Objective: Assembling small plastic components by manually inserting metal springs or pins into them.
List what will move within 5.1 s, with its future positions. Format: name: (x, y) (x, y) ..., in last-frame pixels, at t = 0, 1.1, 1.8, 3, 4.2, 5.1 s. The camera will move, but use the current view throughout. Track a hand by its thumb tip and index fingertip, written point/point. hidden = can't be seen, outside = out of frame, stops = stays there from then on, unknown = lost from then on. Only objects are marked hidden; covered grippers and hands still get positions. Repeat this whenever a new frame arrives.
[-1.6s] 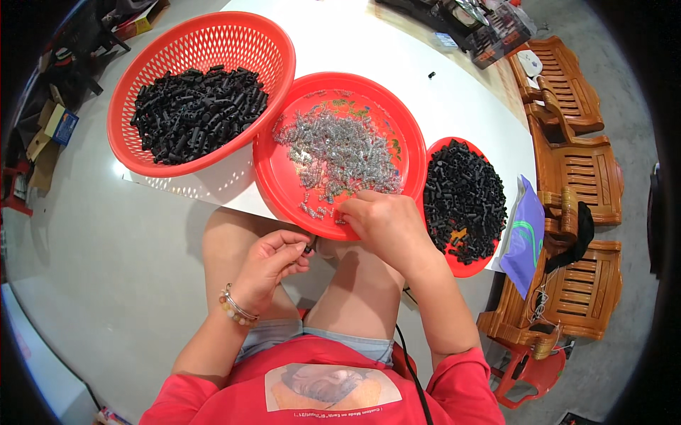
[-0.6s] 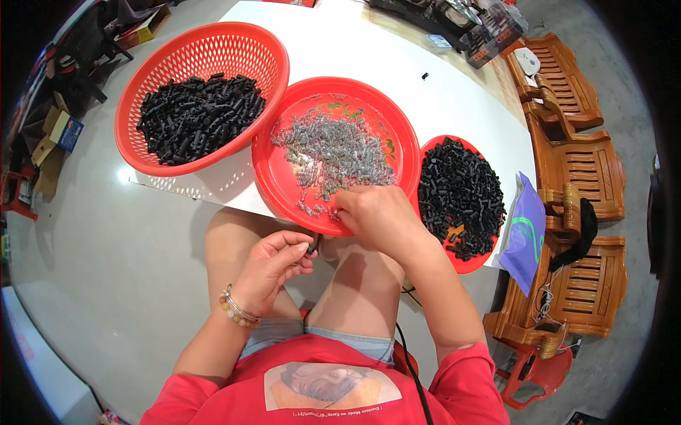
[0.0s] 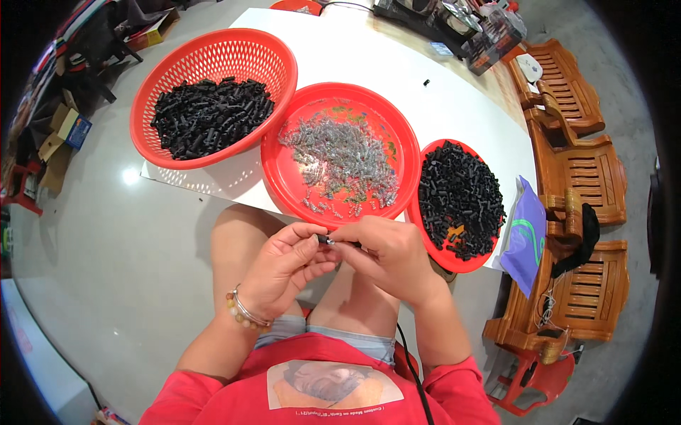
small black plastic piece: (322, 239) (351, 267) (351, 270) (350, 277) (356, 288) hidden
small black plastic piece: (355, 244) (365, 272) (359, 276) (352, 293) (352, 297) hidden
left hand: (309, 238)/(322, 230) (337, 268)/(352, 253) (336, 272)/(352, 251) (345, 280)/(359, 243) (349, 322)/(368, 263) (199, 110)/(202, 87)
right hand: (341, 245)/(338, 234) (378, 270)/(366, 227) (357, 285)/(367, 272) (345, 314)/(367, 287) (345, 303)/(359, 278) (458, 238)/(457, 235)

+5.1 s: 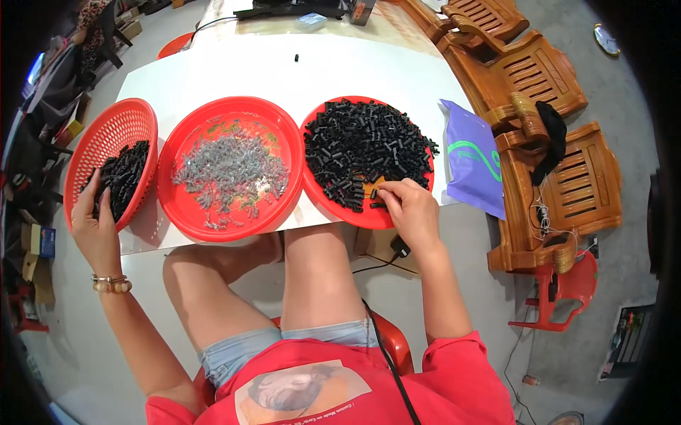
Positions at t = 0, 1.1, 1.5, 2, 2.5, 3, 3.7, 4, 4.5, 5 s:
small black plastic piece: (375, 193) (243, 256) (230, 252) (234, 251) (242, 263) (245, 260) (246, 261) stops
left hand: (104, 191)/(98, 173) (231, 256)/(241, 246) (219, 254)/(227, 242) (222, 255)/(230, 243) (234, 266)/(240, 251) (232, 262)/(242, 250) unknown
right hand: (382, 192)/(382, 189) (254, 243)/(253, 235) (242, 216)/(243, 209) (243, 255)/(241, 247) (251, 269)/(246, 257) (351, 208)/(350, 200) (391, 175)/(390, 173) (397, 179)/(390, 176) (396, 181)/(389, 178) (388, 190)/(384, 186)

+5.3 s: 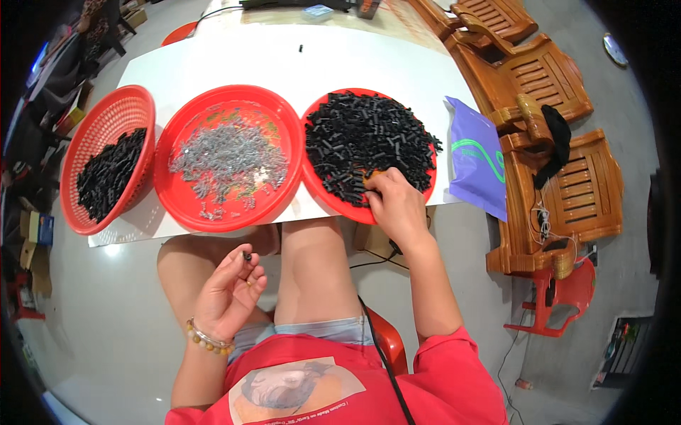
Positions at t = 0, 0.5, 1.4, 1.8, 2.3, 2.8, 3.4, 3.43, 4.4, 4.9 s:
small black plastic piece: (247, 256) (269, 264) (276, 280) (274, 280) (264, 280) (269, 303) (268, 301) (268, 300) hidden hidden
small black plastic piece: hidden (304, 266) (280, 285) (275, 286) (269, 294) (270, 315) (268, 311) (269, 310) hidden hidden
left hand: (234, 256)/(245, 245) (255, 266)/(266, 252) (264, 276)/(271, 263) (263, 276)/(271, 264) (256, 282)/(268, 271) (260, 301)/(282, 299) (267, 301)/(282, 302) (267, 301)/(281, 303) (93, 180)/(86, 165) (268, 256)/(281, 254)
right hand: (373, 192)/(372, 188) (308, 274)/(312, 262) (291, 294)/(284, 293) (284, 295)/(279, 291) (270, 301)/(261, 267) (271, 319)/(261, 289) (271, 321)/(257, 284) (271, 321)/(257, 282) (373, 199)/(376, 195) (313, 251)/(309, 240)

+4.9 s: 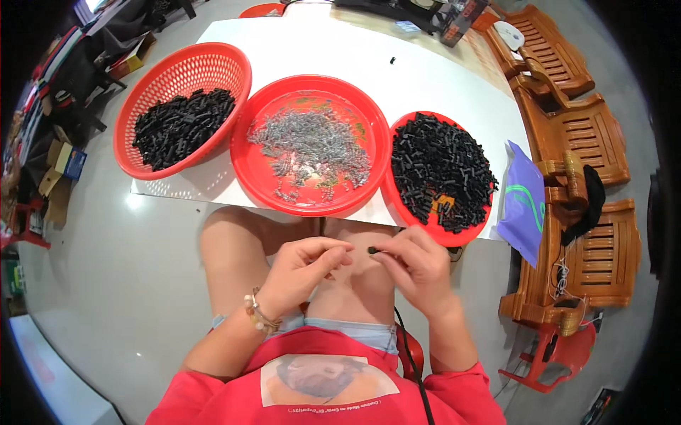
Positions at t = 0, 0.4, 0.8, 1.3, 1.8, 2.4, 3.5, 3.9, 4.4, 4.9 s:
small black plastic piece: (373, 251) (341, 256) (307, 246) (294, 242) (293, 232) (293, 227) (307, 248) (314, 253) stops
left hand: (336, 249)/(346, 250) (326, 251)/(341, 245) (300, 237)/(312, 232) (286, 234)/(294, 231) (282, 224)/(292, 220) (283, 224)/(290, 217) (297, 242)/(307, 236) (303, 246)/(312, 241) stops
right hand: (380, 254)/(381, 243) (344, 265)/(346, 251) (330, 250)/(330, 239) (312, 194)/(315, 190) (315, 192)/(317, 188) (312, 225)/(318, 220) (419, 227)/(416, 223) (450, 197)/(445, 194) (448, 202)/(443, 198) (438, 200)/(440, 199)

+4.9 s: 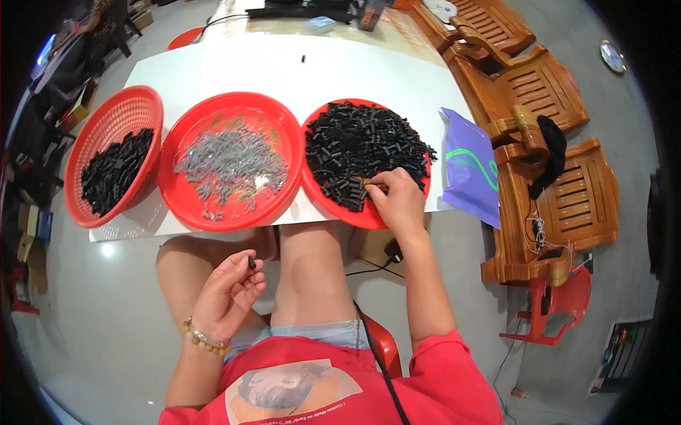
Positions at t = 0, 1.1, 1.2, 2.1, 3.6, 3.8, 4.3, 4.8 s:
small black plastic piece: (251, 262) (269, 271) (269, 271) (273, 289) hidden hidden hidden hidden
small black plastic piece: hidden (279, 282) (278, 282) (274, 301) hidden hidden hidden hidden
left hand: (240, 260)/(250, 251) (256, 270)/(265, 258) (257, 271)/(265, 258) (274, 320)/(278, 258) (109, 174)/(105, 159) (109, 168)/(105, 152) (157, 213)/(158, 197) (221, 253)/(222, 242)
right hand: (373, 185)/(376, 183) (278, 289)/(286, 281) (277, 290)/(285, 281) (270, 312)/(276, 284) (382, 194)/(383, 191) (388, 188)/(387, 185) (387, 193)/(389, 190) (378, 201)/(380, 194)

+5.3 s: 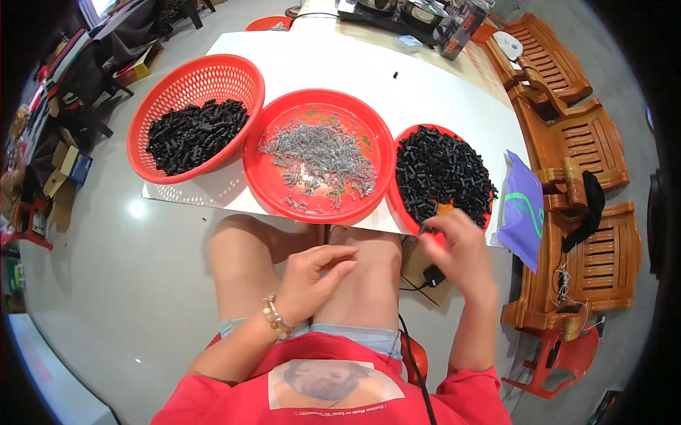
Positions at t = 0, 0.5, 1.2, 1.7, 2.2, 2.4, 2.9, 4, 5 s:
small black plastic piece: (422, 228) hidden hidden hidden hidden hidden (288, 225) (317, 248) (325, 261)
small black plastic piece: hidden hidden hidden hidden hidden hidden (324, 220) hidden (336, 270)
left hand: (350, 265)/(353, 249) (316, 248)/(325, 240) (305, 243)/(311, 237) (302, 241)/(307, 235) unknown
right hand: (427, 239)/(430, 228) (353, 242)/(348, 232) (313, 193)/(310, 192) (321, 187)/(315, 182) (313, 188)/(315, 189) (314, 190)/(318, 193) (311, 221)/(312, 214) (340, 246)/(332, 234) (337, 277)/(345, 265)

